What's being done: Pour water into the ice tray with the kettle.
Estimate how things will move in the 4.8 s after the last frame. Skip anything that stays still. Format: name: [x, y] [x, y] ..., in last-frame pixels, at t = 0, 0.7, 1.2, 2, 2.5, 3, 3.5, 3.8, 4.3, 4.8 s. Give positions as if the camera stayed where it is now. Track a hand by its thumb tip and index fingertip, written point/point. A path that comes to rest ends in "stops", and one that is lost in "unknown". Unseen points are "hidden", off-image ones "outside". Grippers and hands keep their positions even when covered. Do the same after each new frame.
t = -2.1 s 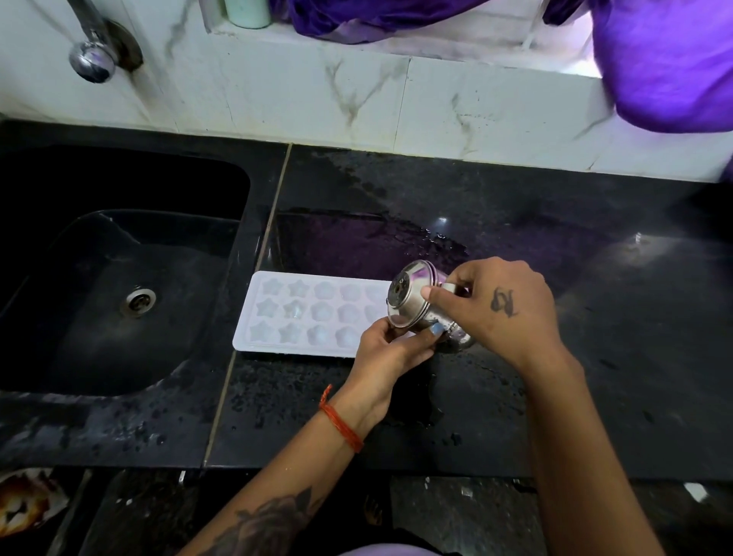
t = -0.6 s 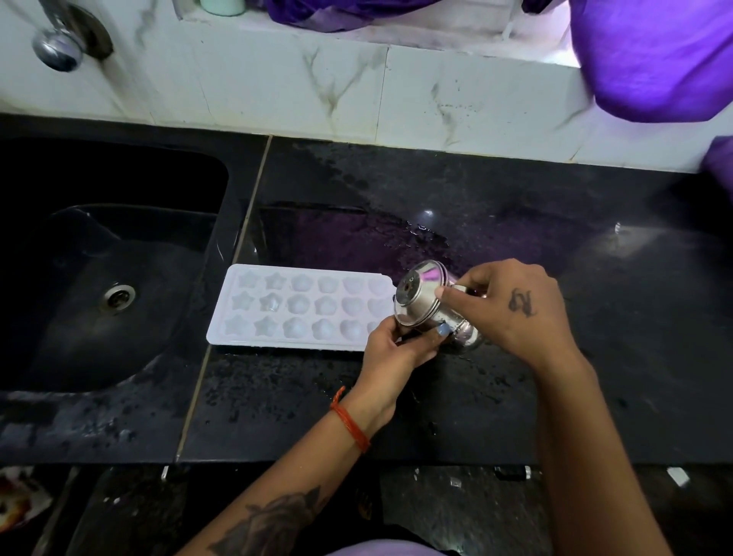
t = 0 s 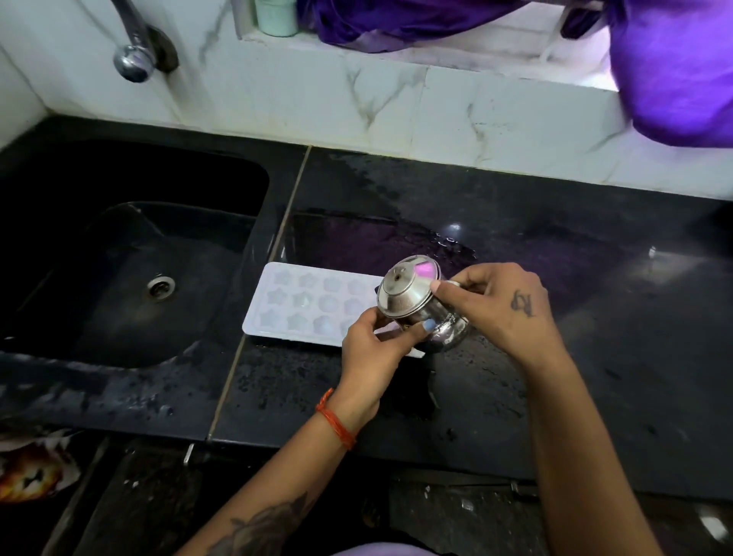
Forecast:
small steel kettle: [421, 302] [311, 300] [312, 298] [336, 303] [354, 304] [370, 311] [377, 311] [390, 311] [399, 317] [410, 314]
left hand: [441, 323]/[414, 308] [322, 320]/[321, 314] [331, 313]/[318, 310] [352, 328]/[347, 320] [373, 322]/[353, 319] [386, 336]/[377, 328] [396, 331]/[374, 325] [406, 334]/[388, 326] [414, 341]/[408, 335] [430, 335]/[404, 328]
right hand: [431, 276]/[440, 296] [294, 271]/[319, 286] [301, 275]/[323, 289] [322, 279]/[345, 291] [346, 282]/[362, 294] [360, 286]/[387, 298] [371, 288]/[390, 305] [383, 288]/[403, 304] [393, 291]/[415, 307] [411, 288]/[423, 302]

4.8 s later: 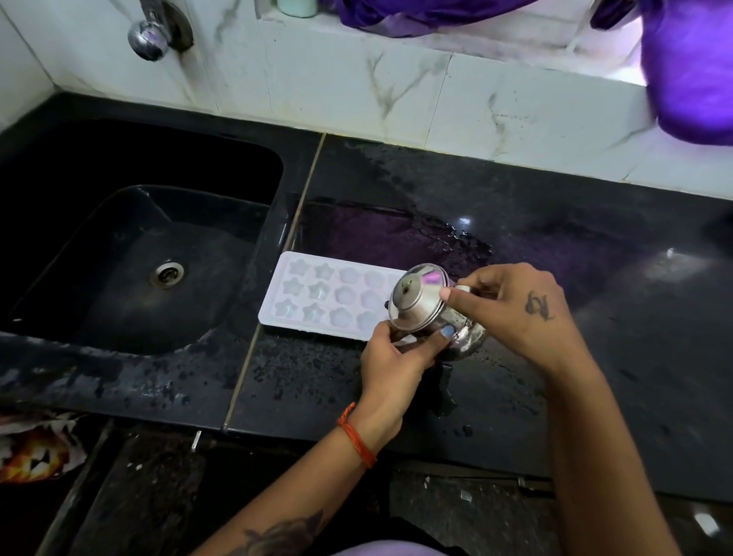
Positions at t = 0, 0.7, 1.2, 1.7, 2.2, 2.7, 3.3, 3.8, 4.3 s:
small steel kettle: [434, 310] [451, 318] [455, 318] [471, 324] [472, 323] [471, 314] [391, 254] [342, 184] [340, 158]
left hand: [454, 331]/[424, 322] [470, 346]/[459, 333] [476, 341]/[451, 328] [496, 353]/[479, 339] [496, 354]/[485, 339] [509, 343]/[471, 323] [408, 267]/[380, 234] [346, 184]/[319, 159] [339, 151]/[313, 132]
right hand: [438, 283]/[449, 297] [457, 295]/[478, 313] [469, 297]/[481, 309] [486, 305]/[504, 322] [488, 305]/[505, 319] [504, 299]/[509, 313] [424, 235]/[425, 246] [365, 161]/[362, 170] [359, 142]/[356, 140]

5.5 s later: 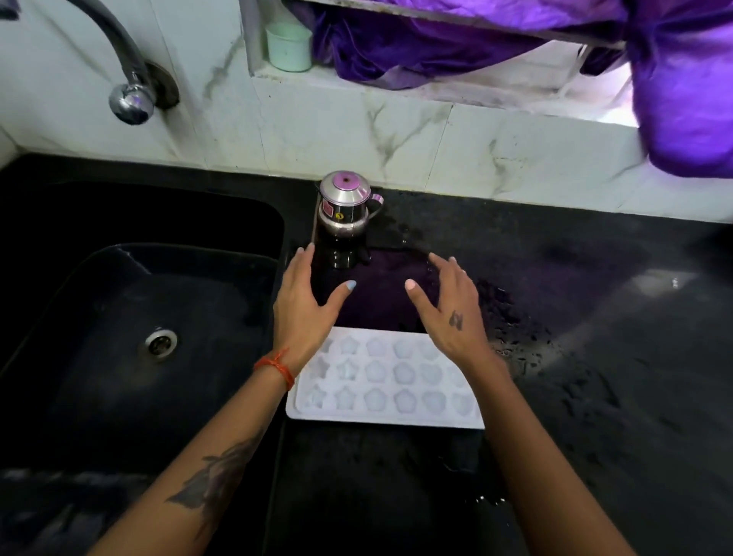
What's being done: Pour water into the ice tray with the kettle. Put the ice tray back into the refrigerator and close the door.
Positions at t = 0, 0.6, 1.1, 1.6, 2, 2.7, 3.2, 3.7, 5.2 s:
white ice tray: [387, 376] [386, 377] [385, 374] [352, 385] [273, 431] outside hidden hidden hidden
left hand: [351, 281]/[310, 243] [316, 375]/[273, 346] [292, 390]/[296, 374] [249, 423]/[254, 402] [135, 532]/[141, 496] outside unknown
right hand: [410, 282]/[432, 253] [462, 376]/[491, 351] [468, 388]/[475, 368] [437, 387]/[438, 363] [364, 399]/[363, 366] outside outside unknown

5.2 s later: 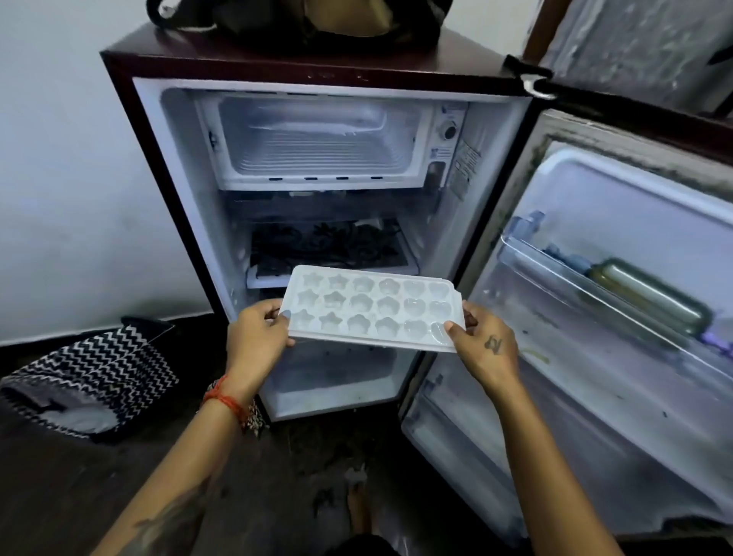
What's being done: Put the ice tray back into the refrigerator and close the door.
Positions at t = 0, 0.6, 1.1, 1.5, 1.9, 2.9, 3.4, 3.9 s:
white ice tray: [372, 308] [346, 228] [327, 173] [317, 150] stops
left hand: [284, 310]/[294, 301] [267, 237]/[273, 234] [260, 179]/[253, 180] [275, 164]/[250, 156] [280, 162]/[254, 158] [315, 195]/[291, 180] [359, 284]/[338, 259] [496, 393]/[467, 354]
right hand: [449, 322]/[448, 304] [414, 230]/[411, 222] [385, 170]/[391, 166] [372, 148]/[377, 147] [367, 147]/[373, 151] [361, 175]/[372, 159] [385, 271]/[396, 249] [523, 394]/[518, 355]

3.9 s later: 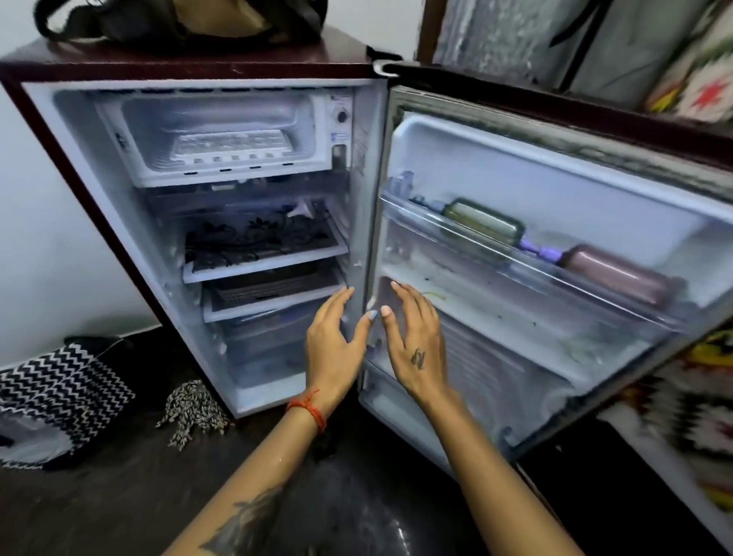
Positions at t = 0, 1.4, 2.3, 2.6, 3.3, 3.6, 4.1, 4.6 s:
maroon refrigerator door: [527, 281] [527, 281] [587, 309] [589, 331] [411, 373] [344, 355] [280, 286] [260, 235]
left hand: [372, 311]/[352, 287] [683, 382]/[626, 335] [647, 393]/[593, 367] [605, 432]/[541, 409] [349, 506]/[285, 458] [247, 464]/[176, 440] [156, 380]/[84, 364] [90, 306]/[58, 289]
right hand: [386, 304]/[392, 282] [711, 359]/[728, 345] [726, 375]/[716, 344] [662, 434]/[666, 390] [452, 488]/[457, 454] [332, 447]/[343, 382] [221, 339]/[221, 301] [177, 286]/[177, 258]

